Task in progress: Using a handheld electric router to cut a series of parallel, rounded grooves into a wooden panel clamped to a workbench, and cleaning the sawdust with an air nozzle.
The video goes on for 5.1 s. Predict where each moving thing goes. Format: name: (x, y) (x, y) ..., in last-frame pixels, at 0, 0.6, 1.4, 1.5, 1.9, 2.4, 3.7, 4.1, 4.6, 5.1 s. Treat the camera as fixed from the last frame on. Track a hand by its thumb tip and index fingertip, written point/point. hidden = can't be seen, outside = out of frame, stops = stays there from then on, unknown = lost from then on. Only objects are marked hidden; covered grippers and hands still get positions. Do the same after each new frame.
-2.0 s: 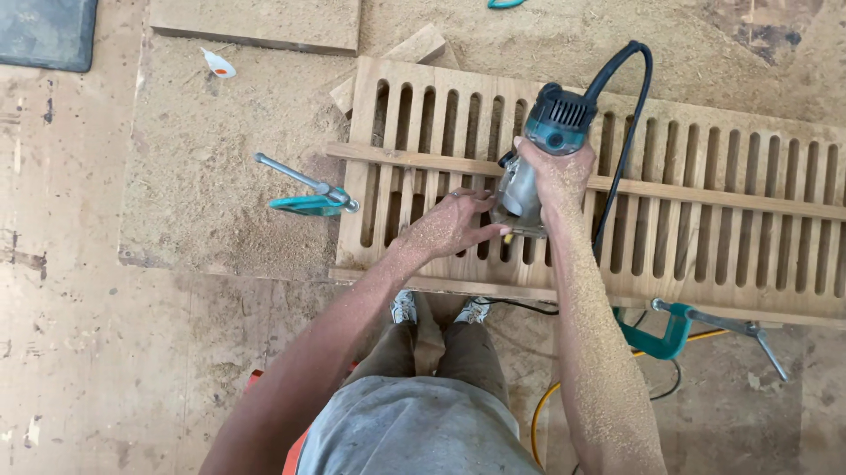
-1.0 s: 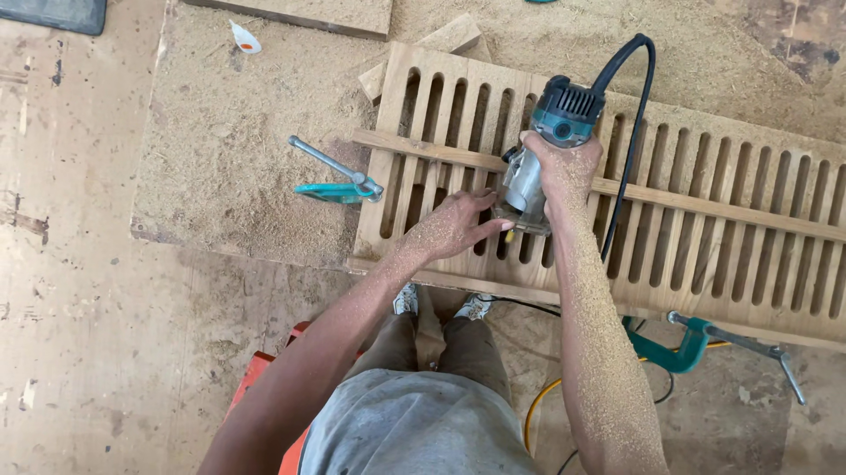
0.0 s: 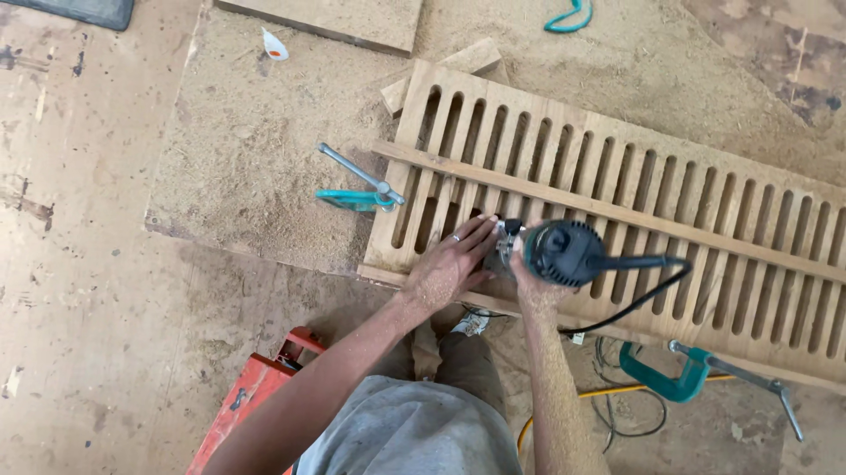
teal and black corded trim router: (551, 252) (550, 249) (559, 219) (563, 220) (553, 252) (553, 236) (545, 284) (541, 282) (554, 218) (559, 219)
left hand: (495, 280)/(500, 233) (493, 270)/(497, 226) (504, 247)/(507, 205) (506, 248)/(509, 206) (506, 288)/(500, 234) (510, 328)/(521, 301) (481, 314)/(496, 243) (482, 313)/(496, 236) (489, 318)/(497, 224) (488, 317)/(499, 226)
right hand: (511, 235)/(546, 221) (510, 228)/(536, 216) (518, 207)/(542, 193) (519, 210)/(544, 196) (534, 248)/(548, 233) (576, 238)/(565, 221) (502, 271)/(532, 257) (502, 259)/(528, 247) (510, 216)/(531, 201) (553, 219)/(555, 203)

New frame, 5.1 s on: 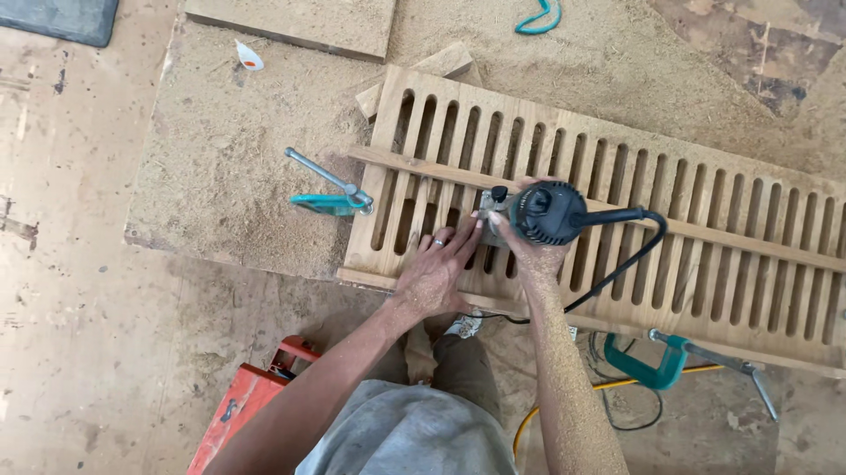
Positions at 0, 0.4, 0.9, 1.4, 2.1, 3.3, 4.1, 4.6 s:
teal and black corded trim router: (535, 215) (531, 236) (531, 234) (540, 188) (524, 171) (506, 217) (506, 230) (507, 213)
left hand: (470, 315)/(477, 224) (480, 308)/(475, 238) (479, 270)/(488, 218) (491, 255)/(491, 209) (490, 239)/(478, 215) (462, 268)/(460, 219) (447, 259)/(455, 214) (458, 244)/(460, 199)
right hand: (530, 216)/(532, 200) (561, 229)/(537, 213) (574, 226)/(546, 211) (504, 181)/(540, 171) (492, 154)/(519, 148) (469, 208)/(509, 192) (460, 217)/(486, 197) (464, 201)/(484, 183)

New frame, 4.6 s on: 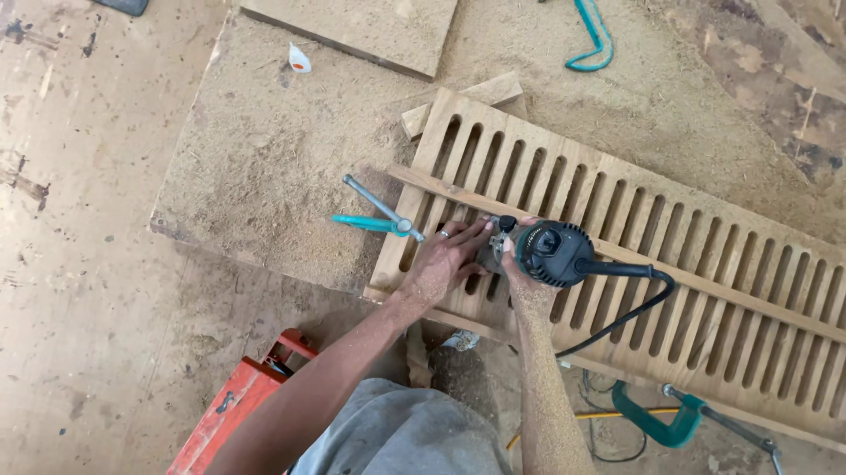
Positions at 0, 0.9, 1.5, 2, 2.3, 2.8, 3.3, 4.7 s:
teal and black corded trim router: (541, 252) (533, 294) (537, 269) (524, 302) (522, 316) (520, 310) (542, 251) (546, 242)
left hand: (484, 274)/(492, 229) (480, 308)/(481, 276) (471, 346)/(484, 323) (468, 344)/(486, 263) (464, 344)/(483, 267) (463, 331)/(474, 264) (476, 268)/(493, 233) (488, 293)/(495, 257)
right hand: (501, 235)/(525, 222) (487, 273)/(525, 254) (498, 266)/(519, 242) (484, 296)/(510, 278) (483, 299)/(507, 288) (485, 289)/(513, 279) (502, 227)/(529, 214) (502, 227)/(535, 222)

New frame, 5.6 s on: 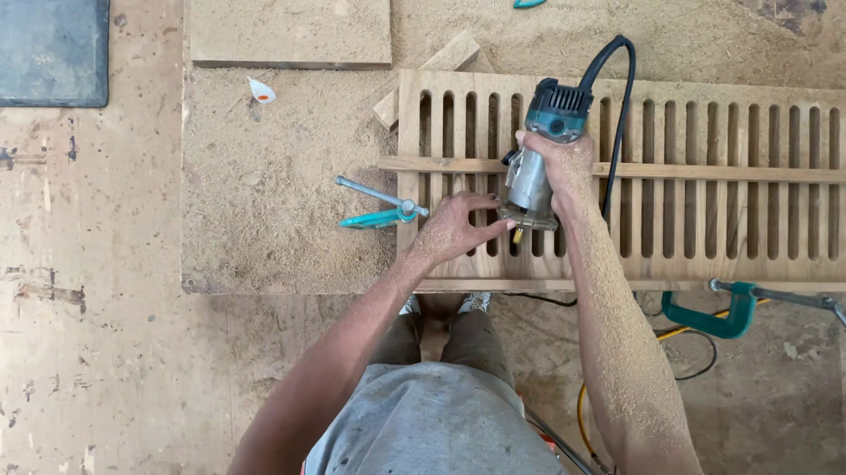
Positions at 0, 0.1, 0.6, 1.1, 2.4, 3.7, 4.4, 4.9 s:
teal and black corded trim router: (543, 149) (536, 150) (514, 144) (517, 150) (521, 213) (523, 239) (522, 225) (526, 255)
left hand: (513, 227)/(503, 205) (513, 225)/(499, 203) (493, 222)/(474, 198) (486, 233)/(471, 197) (473, 246)/(472, 207) (490, 304)/(472, 233) (466, 297)/(465, 270) (472, 299)/(471, 225)
right hand: (508, 138)/(530, 131) (501, 136)/(523, 130) (479, 132)/(498, 126) (481, 143)/(506, 135) (475, 205)/(494, 189) (484, 244)/(512, 218) (481, 229)/(510, 204) (481, 252)/(513, 224)

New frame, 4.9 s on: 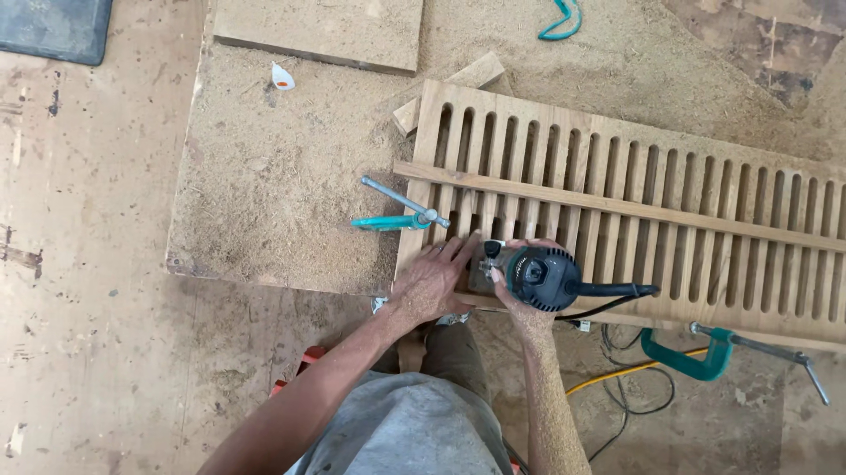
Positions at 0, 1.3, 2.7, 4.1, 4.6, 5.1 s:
teal and black corded trim router: (530, 276) (530, 231) (531, 246) (537, 183) (510, 174) (497, 169)
left hand: (470, 313)/(478, 239) (470, 256)/(481, 211) (474, 274)/(485, 222) (492, 254)/(489, 216) (480, 243)/(471, 220) (467, 239)/(461, 218)
right hand: (488, 267)/(523, 244) (488, 224)/(513, 196) (509, 238)/(542, 215) (504, 172)/(536, 163) (483, 159)/(505, 151) (469, 158)/(493, 149)

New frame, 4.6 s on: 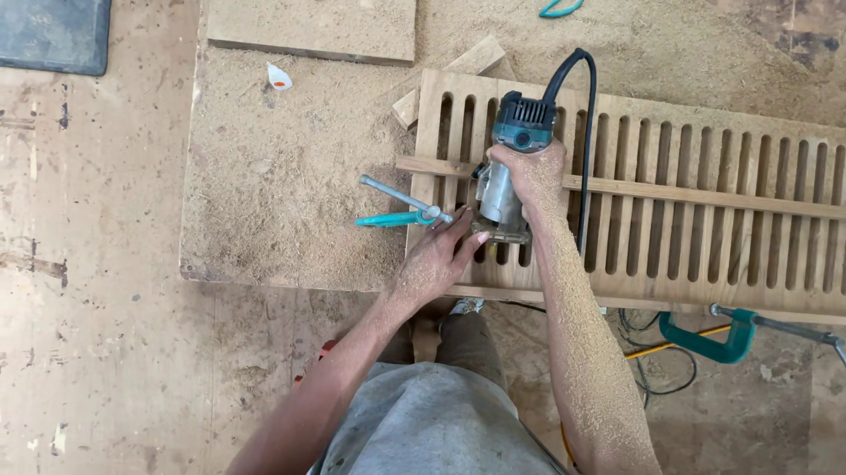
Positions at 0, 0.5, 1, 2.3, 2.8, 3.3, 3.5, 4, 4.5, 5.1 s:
teal and black corded trim router: (513, 164) (500, 160) (504, 157) (509, 231) (511, 224) (513, 199) (515, 198) (518, 222) (516, 240) (530, 244)
left hand: (485, 237)/(475, 213) (471, 234)/(465, 212) (472, 231)/(464, 205) (461, 260)/(460, 224) (456, 251)/(462, 229) (462, 233)/(460, 193) (467, 233)/(465, 193) (457, 258)/(462, 221) (471, 303)/(456, 238) (461, 304)/(460, 232)
right hand: (484, 150)/(507, 141) (470, 150)/(495, 139) (473, 149)/(500, 137) (532, 216)/(512, 207) (496, 213)/(502, 197) (464, 201)/(496, 174) (469, 202)/(495, 178) (482, 234)/(506, 200) (463, 234)/(495, 212) (494, 236)/(501, 212)

